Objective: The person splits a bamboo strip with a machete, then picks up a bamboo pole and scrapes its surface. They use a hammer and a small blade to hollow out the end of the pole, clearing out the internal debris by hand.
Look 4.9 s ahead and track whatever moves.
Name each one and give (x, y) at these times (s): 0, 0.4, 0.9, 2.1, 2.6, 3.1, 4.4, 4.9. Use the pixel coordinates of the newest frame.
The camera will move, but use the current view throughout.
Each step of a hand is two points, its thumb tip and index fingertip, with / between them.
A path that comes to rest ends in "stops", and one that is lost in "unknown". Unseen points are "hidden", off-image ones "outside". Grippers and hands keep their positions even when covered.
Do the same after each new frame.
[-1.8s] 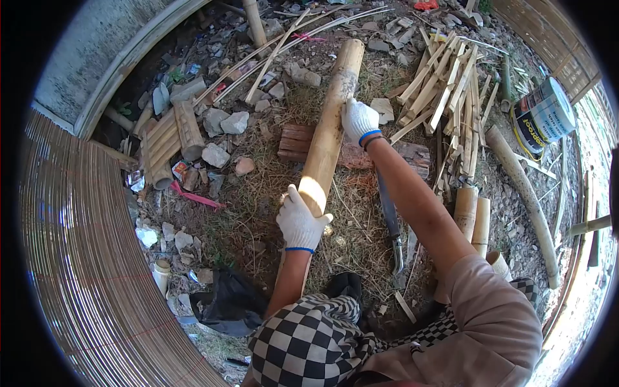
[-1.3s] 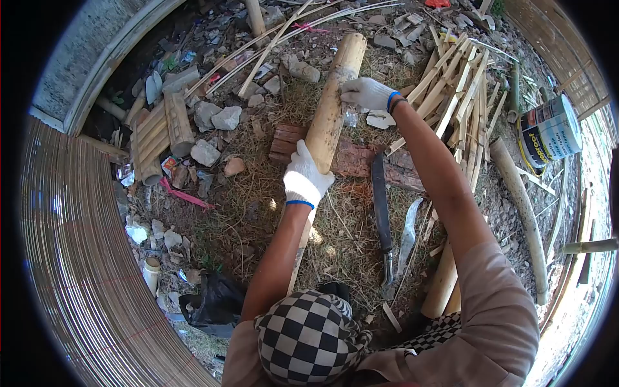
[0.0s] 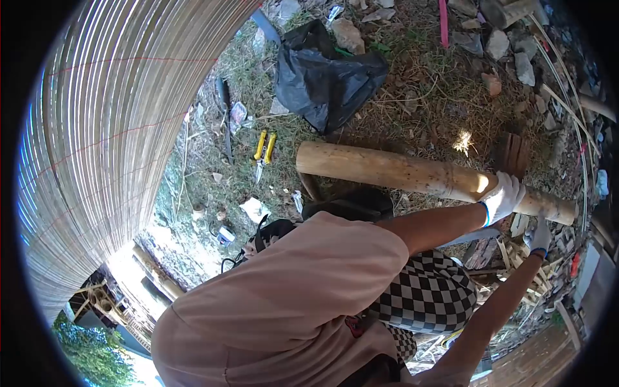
thick bamboo pole: (445, 180) (432, 164) (443, 173) (450, 182) (473, 181) (508, 192) (518, 197) (518, 195)
left hand: (508, 200)/(518, 181) (455, 182)/(467, 164) (338, 185)/(342, 153) (363, 185)/(375, 150) (364, 179)/(379, 140) (495, 210)/(517, 177) (503, 210)/(518, 188) (502, 209)/(517, 188)
right hand: (542, 209)/(537, 222) (550, 194)/(540, 209) (552, 189)/(542, 202) (542, 204)/(534, 211) (538, 200)/(540, 198) (548, 200)/(550, 195) (534, 209)/(536, 206) (537, 199)/(531, 205)

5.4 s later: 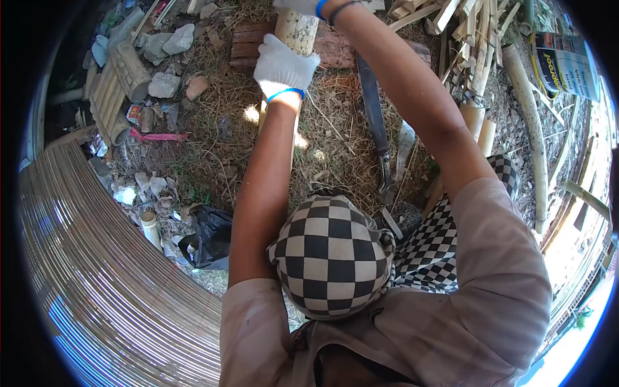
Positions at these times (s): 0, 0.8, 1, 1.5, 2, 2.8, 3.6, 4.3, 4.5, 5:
thick bamboo pole: (295, 41) (294, 35) (271, 109) (292, 34) (292, 35) (286, 38) (274, 92) (275, 92) (276, 93) (285, 99)
left hand: (315, 56)/(276, 45) (312, 55)/(279, 48) (314, 53)/(284, 48) (314, 57)/(275, 44) (314, 56)/(274, 44) (310, 49)/(266, 42) (296, 43)/(265, 32) (295, 43)/(263, 37) (295, 43)/(264, 36) (310, 66)/(272, 50)
right hand: outside outside (183, 36)/(195, 24) (298, 12)/(321, 8) (304, 6)/(313, 6) (359, 115)/(375, 104) (368, 120)/(381, 111) stops

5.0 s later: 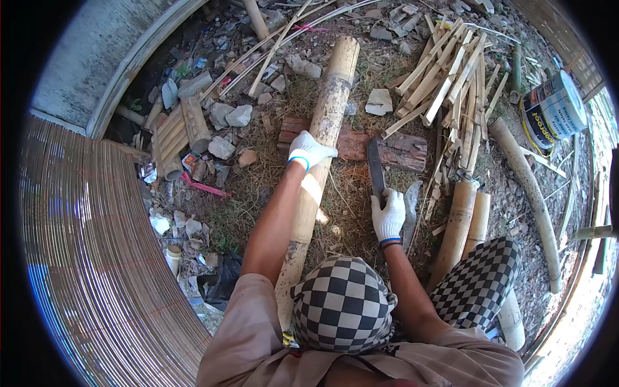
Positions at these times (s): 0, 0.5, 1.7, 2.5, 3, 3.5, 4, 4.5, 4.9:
thick bamboo pole: (314, 179) (205, 114) (412, 86) (556, 151) (555, 145) (559, 142) (565, 136) (571, 131) (558, 117)
left hand: (334, 155)/(309, 141) (238, 10)/(186, 2) (369, 74)/(358, 49) (531, 229)/(583, 192) (536, 218)/(574, 192) (553, 208)/(573, 200) (555, 198)/(576, 194) (561, 202)/(583, 187) (554, 184)/(573, 184)
right hand: (375, 198)/(385, 192) (375, 198)/(386, 193) (425, 176)/(488, 104) (518, 149)/(538, 93) (502, 135)/(529, 89) (499, 132)/(527, 84) (502, 132)/(528, 83) (510, 118)/(527, 80) (500, 112)/(502, 80)

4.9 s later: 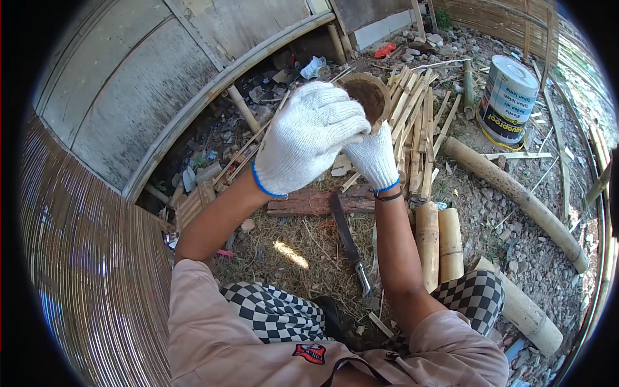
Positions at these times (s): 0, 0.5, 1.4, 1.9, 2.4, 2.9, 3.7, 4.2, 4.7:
thick bamboo pole: (364, 99) (351, 113) (363, 110) (371, 119) (357, 120) (316, 111) (336, 118) (354, 123) (348, 129)
left hand: (353, 139)/(362, 127) (350, 173)/(353, 131) (352, 100)/(375, 84) (358, 121)/(374, 90) (340, 127)/(353, 92) (301, 115)/(311, 81) (318, 127)/(328, 92) (339, 130)/(353, 98) (332, 133)/(351, 104)
right hand: (332, 127)/(340, 106) (327, 136)/(338, 109) (344, 144)/(366, 132) (398, 125)/(385, 132) (382, 120)/(375, 135) (378, 112)/(359, 141) (353, 126)/(354, 154) (367, 131)/(369, 156) (359, 141)/(352, 159)

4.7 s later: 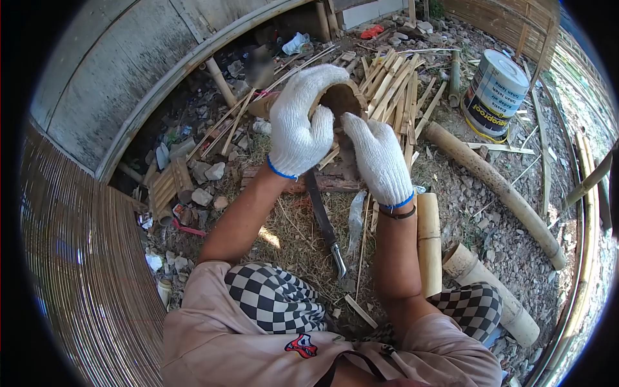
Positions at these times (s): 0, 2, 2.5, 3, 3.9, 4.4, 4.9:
thick bamboo pole: (335, 102) hidden hidden (220, 80) (238, 111) (252, 116) (250, 118)
wooden-handled hammer: hidden hidden hidden (333, 265) (386, 169) (375, 159) (350, 171)

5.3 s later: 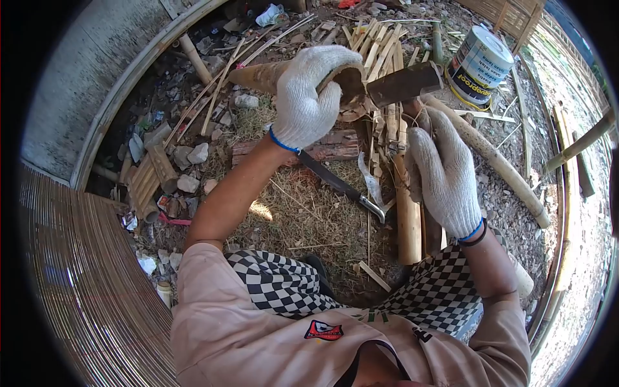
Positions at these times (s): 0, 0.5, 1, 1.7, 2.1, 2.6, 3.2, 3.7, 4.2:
thick bamboo pole: (273, 79) (274, 74) (273, 73) (274, 75) (272, 75) (280, 74) (283, 75) (291, 80) (301, 87)
wooden-handled hammer: (416, 120) (391, 127) (405, 117) (406, 108) (388, 115) (407, 102) (400, 111) (383, 133) (378, 121)
left hand: (330, 81)/(354, 60) (326, 80)/(351, 57) (324, 75)/(346, 50) (324, 83)/(347, 56) (324, 85)/(348, 57) (331, 82)/(357, 57) (333, 84)/(359, 60) (348, 94)/(362, 79) (322, 107)/(312, 57)
right hand: (412, 135)/(412, 123) (391, 129)/(387, 128) (389, 127)/(395, 116) (399, 111)/(398, 121) (386, 124)/(390, 115) (401, 114)/(401, 111) (395, 116)/(396, 118) (369, 110)/(372, 117) (361, 97)/(364, 105)

